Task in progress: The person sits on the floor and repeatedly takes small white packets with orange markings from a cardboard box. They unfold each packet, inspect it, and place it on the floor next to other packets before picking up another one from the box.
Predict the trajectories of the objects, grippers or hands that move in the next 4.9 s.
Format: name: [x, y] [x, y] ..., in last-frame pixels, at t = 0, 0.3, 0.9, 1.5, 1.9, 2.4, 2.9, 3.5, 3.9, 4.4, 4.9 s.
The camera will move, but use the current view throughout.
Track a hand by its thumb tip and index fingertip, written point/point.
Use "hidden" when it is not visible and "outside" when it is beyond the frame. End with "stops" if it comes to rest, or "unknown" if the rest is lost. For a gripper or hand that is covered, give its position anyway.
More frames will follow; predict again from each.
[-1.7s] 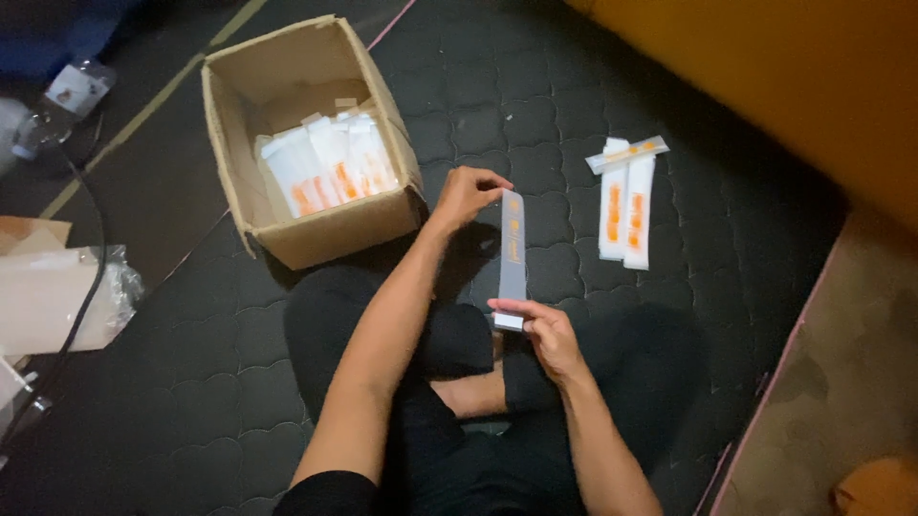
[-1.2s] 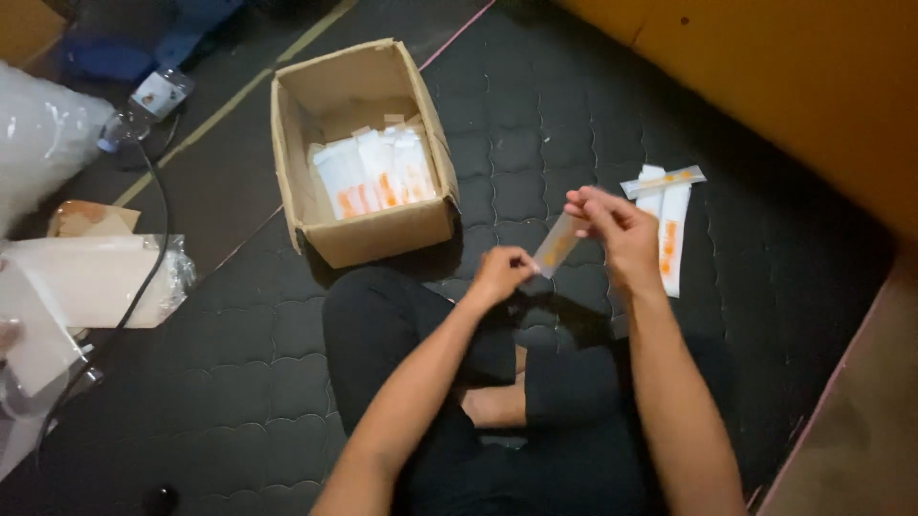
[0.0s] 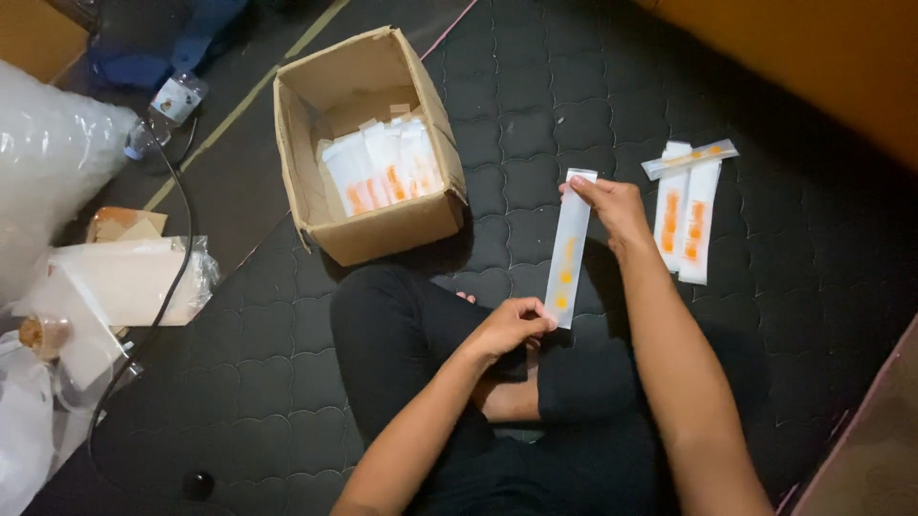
translucent sleeve with orange print: [569, 249] [567, 252] [567, 239] [563, 244] [539, 220] [537, 227] [535, 226] [624, 201] [670, 217] [635, 228] [654, 228]
narrow clear packet with orange print: [690, 159] [690, 159] [690, 159] [690, 159] [690, 159] [690, 159] [690, 159] [690, 159] [690, 159] [677, 153] [672, 141]
left hand: [552, 326]/[549, 324] [557, 331]/[551, 326] [544, 275]/[533, 236] [553, 176]/[554, 180] [542, 145]/[542, 149] [539, 151]/[539, 156] [539, 155]/[539, 159] [647, 151]/[645, 152] [616, 147]/[601, 143] [623, 179]/[623, 155] [627, 164]/[620, 156]
right hand: [563, 176]/[569, 182] [556, 182]/[561, 190] [549, 188]/[554, 196] [535, 207]/[534, 212] [540, 257]/[527, 261] [534, 281]/[520, 284] [534, 280]/[519, 283] [613, 225]/[642, 218] [671, 209]/[672, 199] [647, 224]/[646, 217] [655, 211]/[656, 206]

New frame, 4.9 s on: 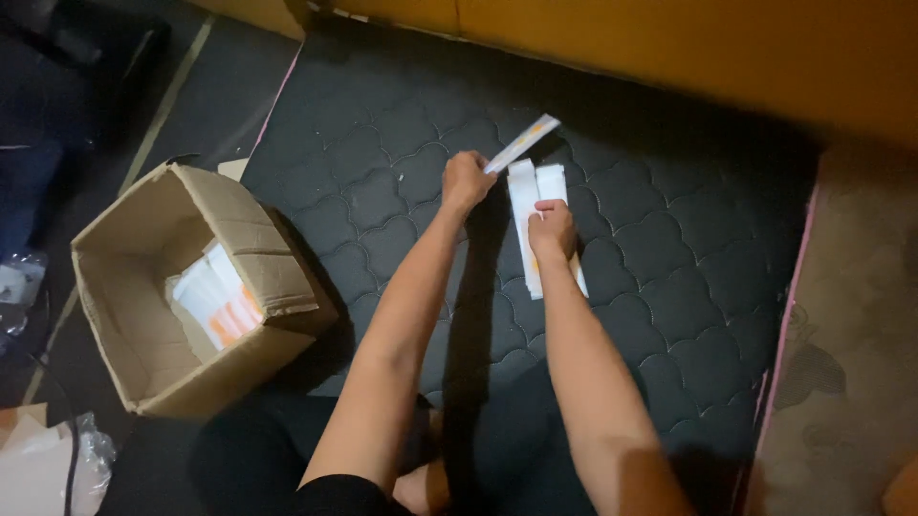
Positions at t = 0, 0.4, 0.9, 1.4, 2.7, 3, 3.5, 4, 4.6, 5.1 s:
translucent sleeve with orange print: [542, 232] [559, 226] [560, 222] [554, 222] hidden hidden hidden hidden hidden hidden
narrow clear packet with orange print: [521, 145] [530, 155] [533, 170] [534, 180] [543, 188] stops
translucent sleeve with orange print: hidden hidden hidden hidden hidden [310, 238] [236, 257] [308, 313] [424, 316] [420, 335]
left hand: [494, 176]/[486, 168] [494, 184]/[490, 176] [492, 191]/[490, 182] [493, 192]/[489, 174] [277, 275]/[269, 254] [231, 267]/[230, 246] [193, 257]/[209, 251] [261, 302]/[252, 272] [374, 325]/[381, 318] [360, 343]/[366, 337]
right hand: [537, 215]/[537, 208] [530, 220]/[533, 216] [535, 206]/[546, 203] [541, 193]/[560, 183] [302, 288]/[320, 275] [315, 248]/[323, 246] [244, 259]/[245, 260] [353, 327]/[354, 319] [393, 367]/[397, 323] [415, 353]/[402, 315]

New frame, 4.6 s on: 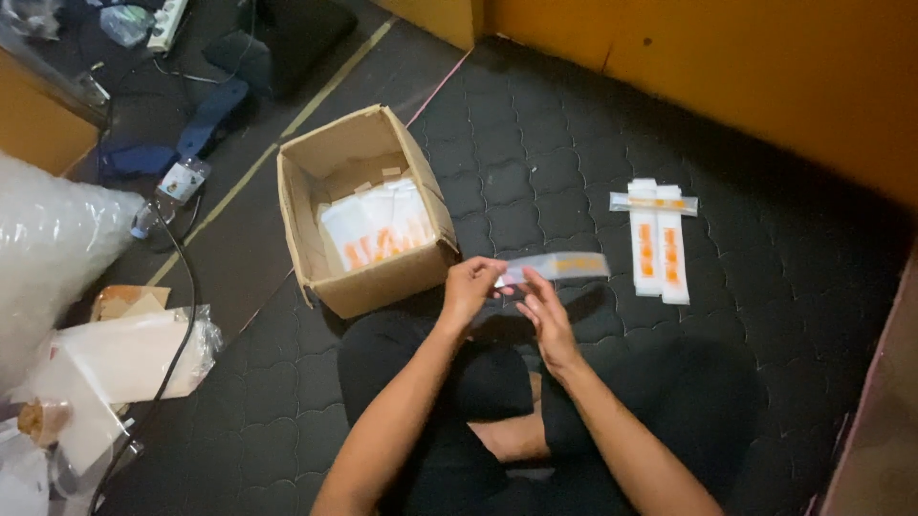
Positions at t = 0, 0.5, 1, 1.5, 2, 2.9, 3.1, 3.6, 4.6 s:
translucent sleeve with orange print: [552, 267] [551, 278] [545, 270] [548, 272] [566, 290] [549, 294] [546, 287] [544, 294] [539, 289]
left hand: [501, 268]/[504, 266] [491, 278]/[491, 277] [481, 269]/[480, 269] [485, 274]/[484, 272] [508, 325]/[508, 320] [549, 245]/[548, 247] [540, 234]/[540, 237] [534, 230]/[536, 232] [531, 227]/[532, 227]
right hand: [527, 297]/[527, 268] [555, 285]/[544, 256] [604, 280]/[594, 249] [605, 280]/[597, 249] [620, 264]/[595, 242] [565, 272]/[531, 281] [563, 294]/[529, 301] [566, 331]/[535, 342] [563, 335]/[532, 348]

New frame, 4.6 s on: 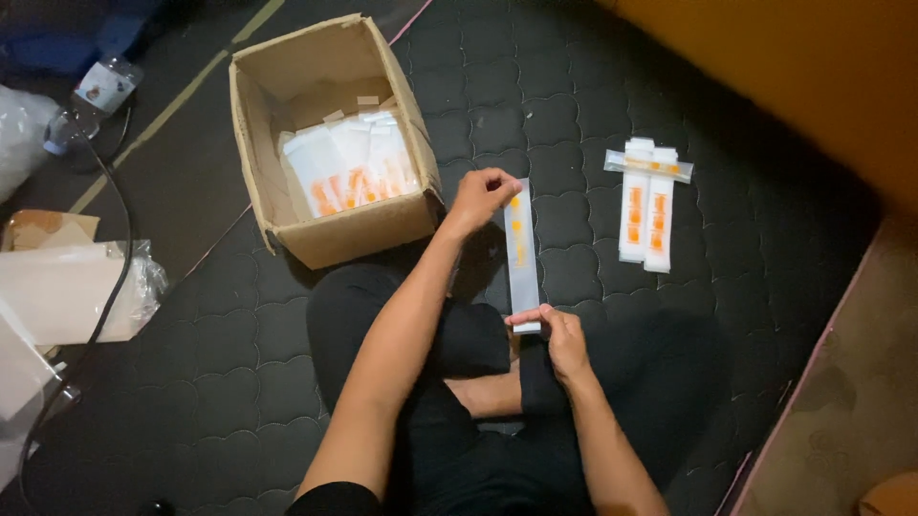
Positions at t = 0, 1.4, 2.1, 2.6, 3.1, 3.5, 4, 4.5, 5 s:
translucent sleeve with orange print: [521, 255] [560, 226] [550, 232] [547, 238] [549, 237] [550, 237] [551, 240] [538, 263] [535, 255]
left hand: [517, 186]/[518, 186] [504, 234]/[503, 232] [473, 230]/[472, 230] [473, 238]/[473, 236] [474, 237]/[474, 238] [473, 236]/[473, 237] [473, 246]/[473, 246] [525, 229]/[528, 225] [546, 196]/[543, 197]
right hand: [544, 306]/[510, 317] [542, 253]/[535, 222] [611, 242]/[595, 213] [617, 248]/[598, 220] [622, 250]/[599, 220] [622, 249]/[600, 219] [619, 245]/[599, 214] [541, 216]/[530, 231] [551, 237]/[517, 242]

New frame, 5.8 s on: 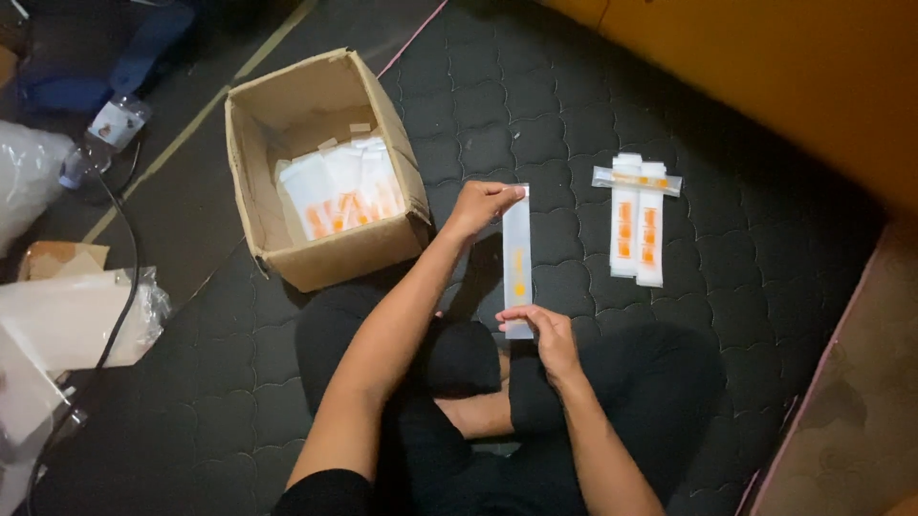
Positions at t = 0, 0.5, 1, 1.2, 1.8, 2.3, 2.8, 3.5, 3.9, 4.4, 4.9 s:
translucent sleeve with orange print: [516, 261] [518, 261] [518, 259] [516, 259] [516, 259] [520, 242] [549, 255] [525, 252] [546, 251] [521, 261] [527, 250]
left hand: [522, 193]/[519, 195] [524, 194]/[521, 193] [523, 194]/[521, 193] [522, 193]/[520, 194] [522, 192]/[521, 193] [488, 186]/[486, 189] [483, 255]/[481, 252] [469, 267]/[482, 244] [485, 255]/[484, 257] [483, 263]/[481, 269] [470, 253]/[471, 258]
right hand: [529, 310]/[500, 316] [531, 312]/[501, 316] [530, 314]/[500, 320] [530, 315]/[499, 320] [522, 317]/[502, 317] [554, 296]/[550, 282] [602, 264]/[602, 245] [579, 261]/[584, 254] [609, 243]/[609, 238] [523, 247]/[507, 239] [604, 236]/[584, 226]

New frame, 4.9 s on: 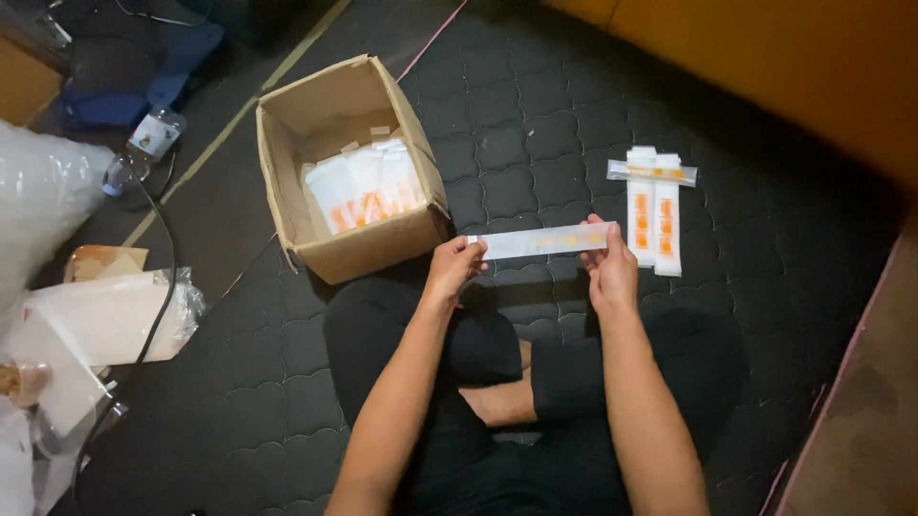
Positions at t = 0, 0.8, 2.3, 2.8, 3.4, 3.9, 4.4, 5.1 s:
translucent sleeve with orange print: [541, 241] [539, 241] [545, 264] [531, 254] [532, 256] [533, 256] [530, 254] [568, 231]
left hand: [485, 245]/[486, 250] [482, 243]/[480, 254] [542, 224]/[545, 219] [515, 185]/[514, 190] [522, 185]/[522, 187] [518, 186]/[520, 185] [515, 185]/[515, 185] [498, 250]/[503, 245]
right hand: [616, 225]/[597, 217] [611, 230]/[595, 221] [539, 226]/[530, 230] [538, 292]/[526, 289] [539, 308]/[527, 305] [540, 308]/[528, 305] [538, 306]/[529, 302] [624, 218]/[615, 223]

